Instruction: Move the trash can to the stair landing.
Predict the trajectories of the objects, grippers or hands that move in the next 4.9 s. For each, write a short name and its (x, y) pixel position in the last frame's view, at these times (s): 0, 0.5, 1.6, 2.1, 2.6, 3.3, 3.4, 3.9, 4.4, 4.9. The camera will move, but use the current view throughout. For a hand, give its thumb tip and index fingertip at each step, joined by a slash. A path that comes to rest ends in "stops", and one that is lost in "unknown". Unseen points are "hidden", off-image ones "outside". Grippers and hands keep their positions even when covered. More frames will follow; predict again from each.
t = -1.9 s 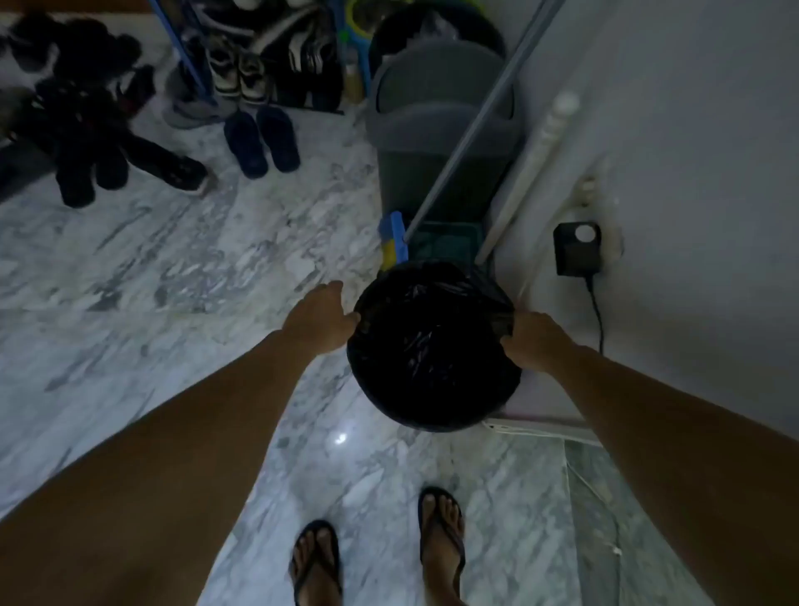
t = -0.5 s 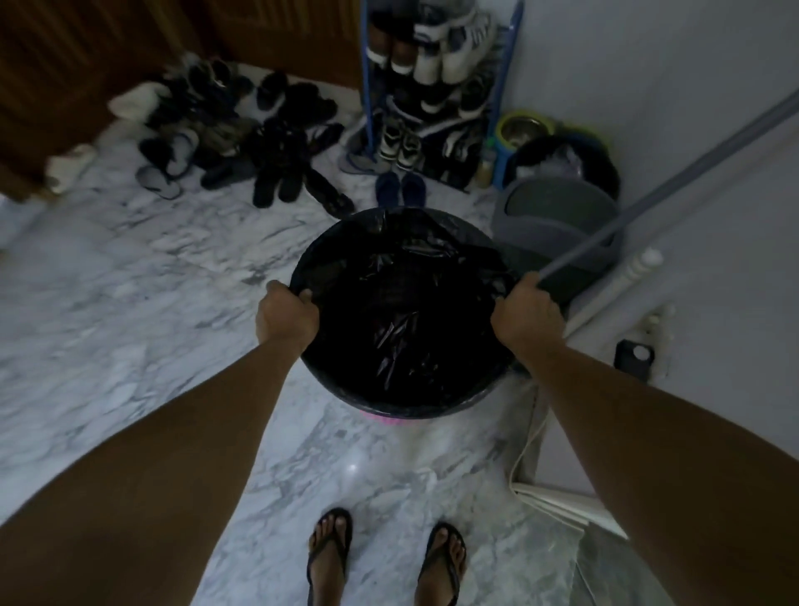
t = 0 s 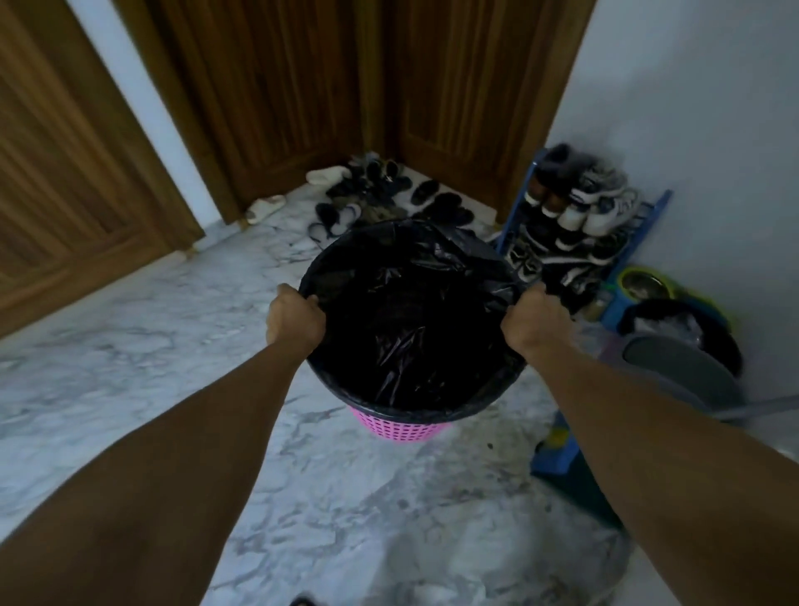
pink trash can with black liner: (413, 327) (195, 273) outside outside outside outside outside outside outside outside
left hand: (309, 295)/(292, 299) outside outside outside unknown
right hand: (514, 310)/(539, 293) (261, 214)/(295, 203) outside outside outside unknown

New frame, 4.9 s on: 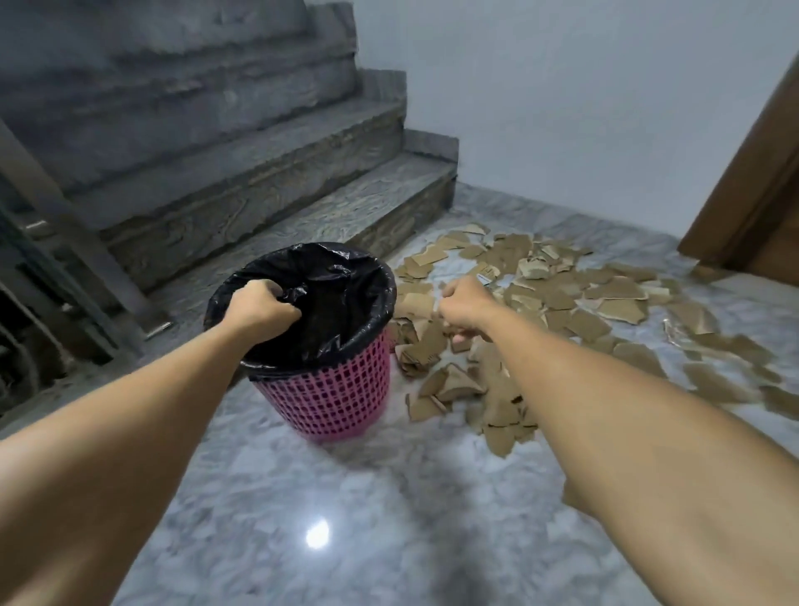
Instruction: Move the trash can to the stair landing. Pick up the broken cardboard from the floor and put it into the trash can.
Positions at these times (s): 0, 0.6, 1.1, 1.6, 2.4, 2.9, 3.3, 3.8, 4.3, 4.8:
bunch of torn cardboard pieces: hidden (531, 376) (531, 376) (531, 376) (523, 377) (531, 377) (539, 378) (540, 378) (535, 377) (530, 325)
left hand: (299, 312)/(286, 298) (525, 380)/(506, 375) (507, 391)/(490, 386) (484, 377)/(458, 383) (474, 359)/(426, 354) (490, 352)/(438, 358) (506, 353)/(454, 364) (523, 365)/(496, 373) (514, 370)/(506, 372) (495, 316)/(482, 310)
right hand: (447, 312)/(439, 302) (678, 422)/(678, 422) (628, 418)/(628, 419) (592, 385)/(616, 379) (582, 377)/(622, 376) (585, 361)/(615, 377) (594, 369)/(620, 356) (565, 375)/(579, 378) (558, 376)/(562, 372) (576, 331)/(581, 324)

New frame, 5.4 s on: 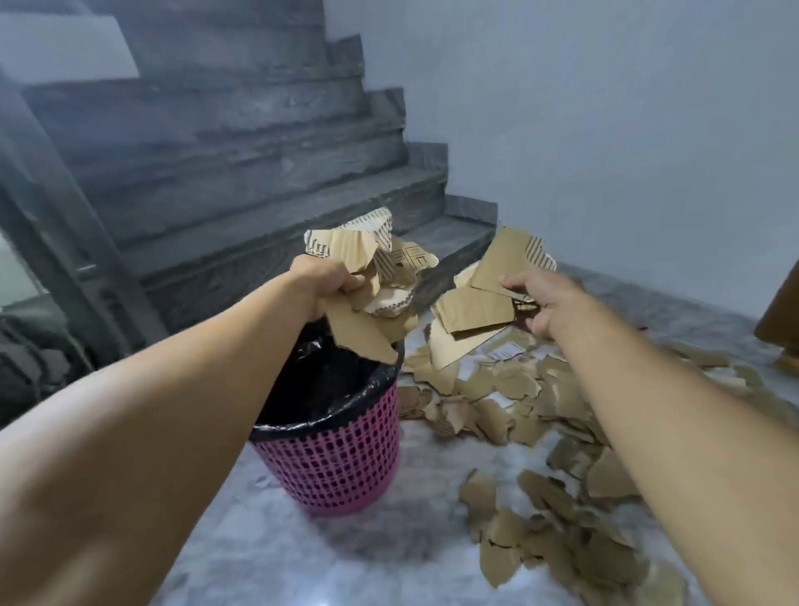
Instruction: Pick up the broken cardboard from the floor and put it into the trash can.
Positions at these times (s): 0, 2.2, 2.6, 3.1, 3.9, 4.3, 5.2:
bunch of torn cardboard pieces: (562, 544) outside outside outside (636, 543) (573, 446) (323, 328)
left hand: (369, 286)/(355, 279) (558, 543)/(492, 507) (593, 530)/(530, 498) (619, 560)/(557, 517) (596, 515)/(582, 495) (530, 413)/(507, 398) (274, 343)/(242, 339)
right hand: (495, 292)/(500, 284) outside outside outside (690, 556)/(703, 565) (633, 448)/(645, 453) (330, 309)/(355, 299)

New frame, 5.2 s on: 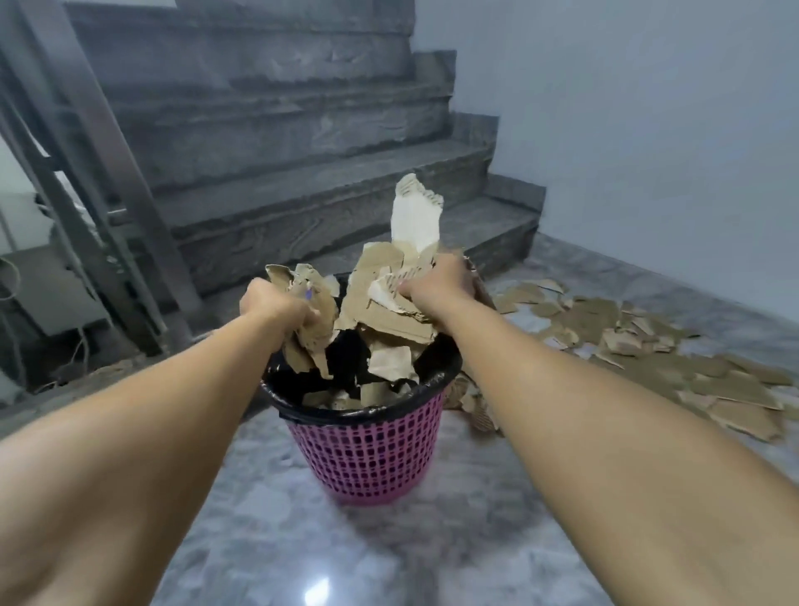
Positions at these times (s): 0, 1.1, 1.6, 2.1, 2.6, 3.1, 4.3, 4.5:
pink trash can with black liner: (365, 406) (360, 388) (365, 422) stops
bunch of torn cardboard pieces: (375, 302) (378, 380) (378, 380) hidden hidden hidden hidden hidden
left hand: (325, 315)/(287, 306) (322, 365)/(308, 348) (383, 348)/(356, 347) (589, 393)/(555, 378) outside/(631, 541) outside/(651, 522) (650, 556)/(620, 526) (655, 564)/(616, 529)
right hand: (393, 281)/(420, 273) (452, 348)/(451, 329) (499, 352)/(510, 342) (737, 461)/(766, 470) outside outside outside outside

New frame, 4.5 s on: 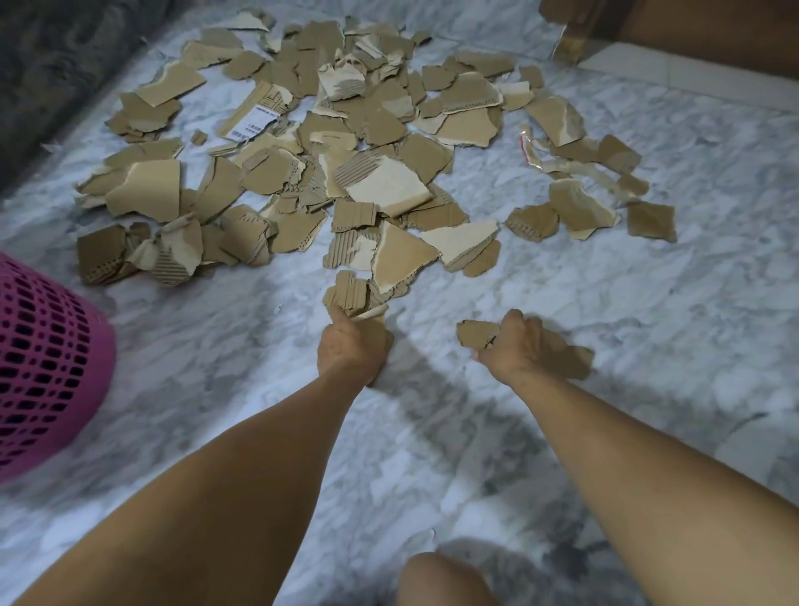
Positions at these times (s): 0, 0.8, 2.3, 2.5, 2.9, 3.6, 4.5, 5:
bunch of torn cardboard pieces: (391, 234) (391, 234) (388, 208) (377, 201) (339, 201) (329, 220) (3, 1) hidden
left hand: (379, 337)/(346, 320) (361, 317)/(346, 276) (367, 264)/(349, 232) (342, 249)/(334, 218) (284, 206)/(218, 189) (307, 225)/(257, 218) outside unknown
right hand: (472, 352)/(507, 328) (456, 299)/(470, 302) (467, 235)/(470, 214) (467, 183)/(484, 168) (389, 173)/(430, 177) (339, 223)/(381, 205) outside unknown

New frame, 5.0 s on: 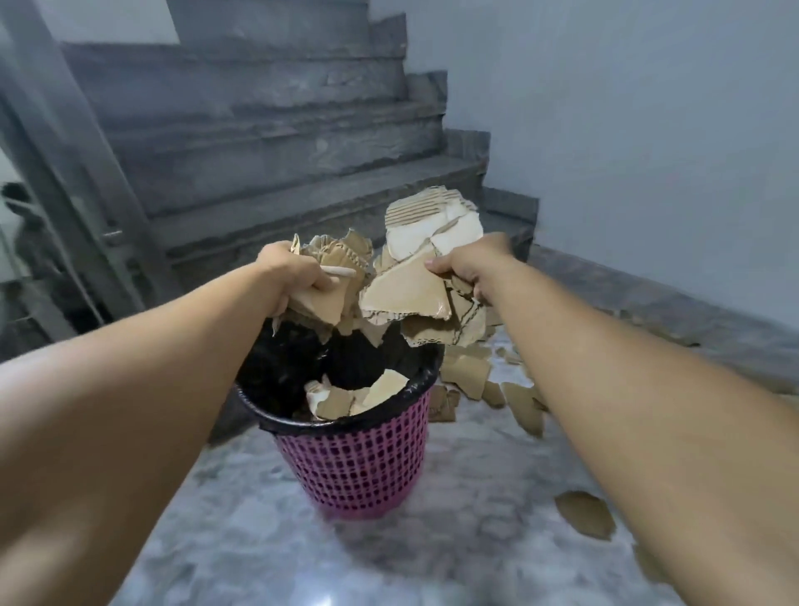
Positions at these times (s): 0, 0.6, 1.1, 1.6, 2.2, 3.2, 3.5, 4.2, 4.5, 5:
pink trash can with black liner: (347, 419) (347, 419) (311, 397) (319, 375) stops
bunch of torn cardboard pieces: (393, 275) (328, 378) (328, 378) (328, 378) (328, 378) hidden hidden hidden hidden hidden
handful of brown cardboard scraps: hidden hidden hidden hidden (550, 401) (550, 401) (550, 392) (545, 404) (548, 410) (510, 397)
handful of brown cardboard scraps: hidden hidden hidden hidden (670, 561) (647, 456) (616, 402) (609, 412) (605, 413) (580, 406)
left hand: (343, 283)/(305, 256) (305, 345)/(279, 325) (275, 361)/(240, 345) (301, 346)/(275, 348) (508, 420)/(487, 416) (579, 450)/(574, 431) (539, 394)/(541, 382) (539, 390)/(537, 382) (554, 418)/(549, 379) (525, 391)/(505, 369)
right hand: (420, 264)/(458, 257) (418, 318)/(431, 312) (386, 350)/(401, 316) (400, 352)/(415, 344) (615, 481)/(633, 487) (649, 458)/(657, 455) (627, 411)/(627, 415) (605, 413)/(607, 411) (592, 421)/(617, 386) (569, 410)/(590, 378)

